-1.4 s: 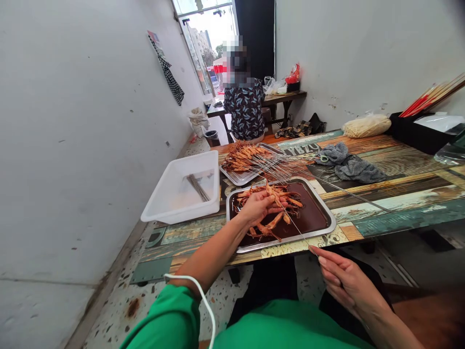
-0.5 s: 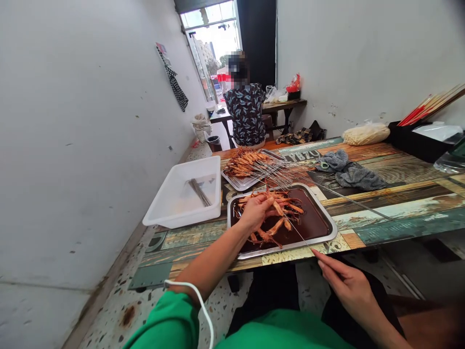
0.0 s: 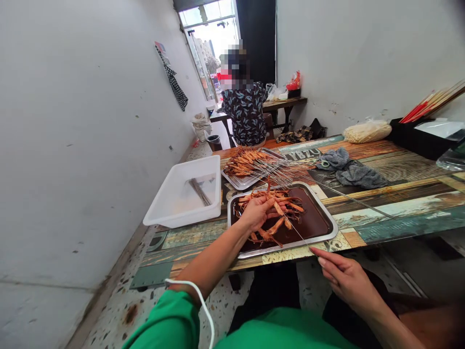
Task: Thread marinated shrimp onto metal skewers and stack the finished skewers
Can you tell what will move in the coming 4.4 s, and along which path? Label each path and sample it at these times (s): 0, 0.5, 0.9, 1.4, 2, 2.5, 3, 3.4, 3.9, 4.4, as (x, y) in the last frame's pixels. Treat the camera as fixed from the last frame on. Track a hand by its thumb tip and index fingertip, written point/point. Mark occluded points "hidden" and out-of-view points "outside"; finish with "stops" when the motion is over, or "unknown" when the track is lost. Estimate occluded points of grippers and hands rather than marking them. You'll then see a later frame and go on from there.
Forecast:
metal skewer: (294, 226) (292, 225) (294, 228) (294, 227) (294, 227) (292, 225) (290, 222) (287, 223) stops
right hand: (319, 260)/(309, 248) (318, 260)/(310, 246) (323, 271)/(314, 254) (322, 265)/(312, 253) (322, 262)/(312, 249) (318, 257)/(304, 245) (316, 264)/(305, 246) (308, 257)/(297, 248) (304, 255)/(291, 246) (303, 255)/(294, 244)

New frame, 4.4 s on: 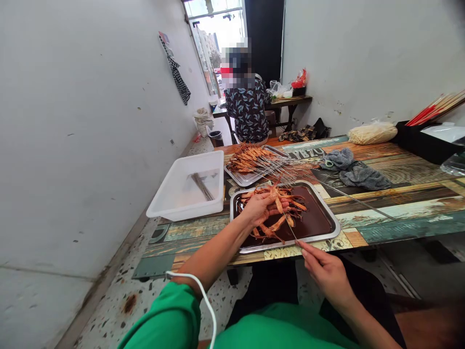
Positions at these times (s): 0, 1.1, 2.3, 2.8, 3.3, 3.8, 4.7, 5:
metal skewer: (287, 219) (316, 208) (287, 174) (265, 157) hidden hidden hidden hidden
marinated shrimp: (279, 205) (305, 196) (275, 162) (253, 152) hidden hidden hidden hidden
metal skewer: hidden hidden hidden hidden (328, 186) (332, 188) (357, 208) (344, 220)
left hand: (276, 195)/(282, 199) (278, 195)/(277, 186) (279, 201)/(288, 196) (279, 203)/(289, 196) (279, 203)/(289, 195) (271, 198)/(274, 196) (289, 218)/(280, 220) (287, 221)/(280, 223)
right hand: (305, 253)/(296, 241) (345, 238)/(333, 228) (307, 188)/(306, 191) (276, 162)/(277, 158) (342, 190)/(347, 190) (344, 197)/(346, 191) (366, 227)/(361, 226) (359, 257)/(352, 254)

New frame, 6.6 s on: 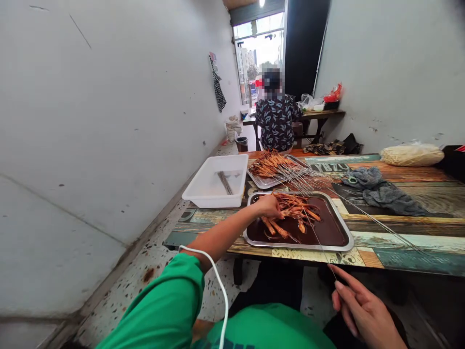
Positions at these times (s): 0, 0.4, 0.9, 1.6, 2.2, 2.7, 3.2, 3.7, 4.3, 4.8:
metal skewer: (317, 238) (308, 235) (320, 235) (312, 235) (309, 240) (309, 240) (310, 240) (309, 238) (308, 235) (307, 235)
marinated shrimp: hidden hidden (295, 218) (294, 208) (301, 222) stops
left hand: (284, 219)/(278, 217) (295, 216)/(296, 214) (298, 222)/(293, 223) (296, 210)/(300, 212) (292, 208)/(296, 204) (293, 208)/(296, 205) (296, 209)/(297, 206) stops
right hand: (336, 281)/(328, 267) (332, 286)/(326, 270) (342, 285)/(334, 270) (337, 289)/(328, 274) (333, 292)/(325, 272) (334, 292)/(324, 271) (337, 293)/(323, 270) (335, 279)/(323, 269) (332, 288)/(323, 264) (328, 275)/(321, 261)

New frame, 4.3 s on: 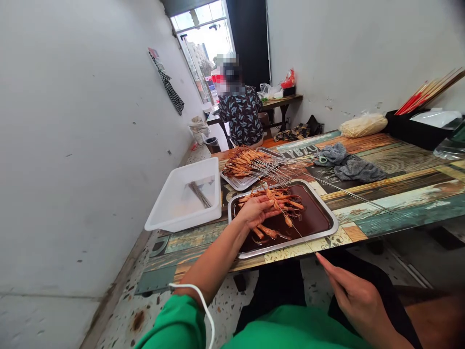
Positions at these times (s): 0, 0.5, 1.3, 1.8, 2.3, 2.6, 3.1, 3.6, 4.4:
marinated shrimp: (273, 200) (274, 201) (274, 205) stops
right hand: (330, 277)/(317, 255) (323, 265)/(314, 250) (317, 263)/(307, 251) (314, 256)/(304, 249) (320, 268)/(308, 248) (324, 268)/(312, 251) (324, 271)/(313, 253) (321, 267)/(311, 251) (319, 264)/(312, 250)

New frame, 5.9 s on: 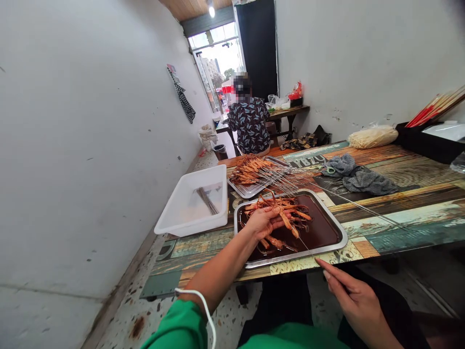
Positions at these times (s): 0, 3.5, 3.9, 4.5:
metal skewer: (298, 236) hidden (327, 216) (265, 175)
marinated shrimp: (294, 231) hidden (303, 198) (253, 167)
marinated shrimp: (285, 219) hidden (293, 191) (248, 164)

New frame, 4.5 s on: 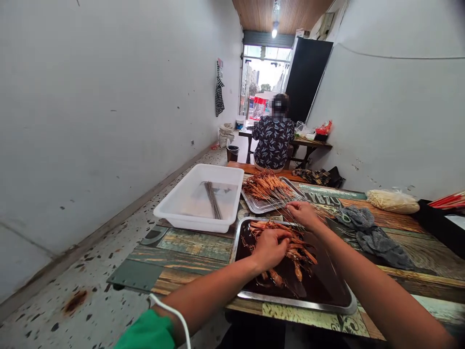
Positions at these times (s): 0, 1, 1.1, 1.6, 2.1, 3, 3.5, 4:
metal skewer: hidden (348, 250) (352, 251) (364, 261) (343, 301) hidden hidden (375, 258)
left hand: (288, 240)/(296, 238) (282, 244)/(285, 243) (281, 249)/(282, 249) (292, 252)/(286, 251) (293, 249)/(294, 255) (289, 282)/(287, 278) (281, 254)/(279, 244) (250, 242)/(254, 229)
right hand: (285, 209)/(286, 206) (363, 265)/(364, 259) (366, 261)/(368, 260) (374, 301)/(375, 305) outside outside unknown

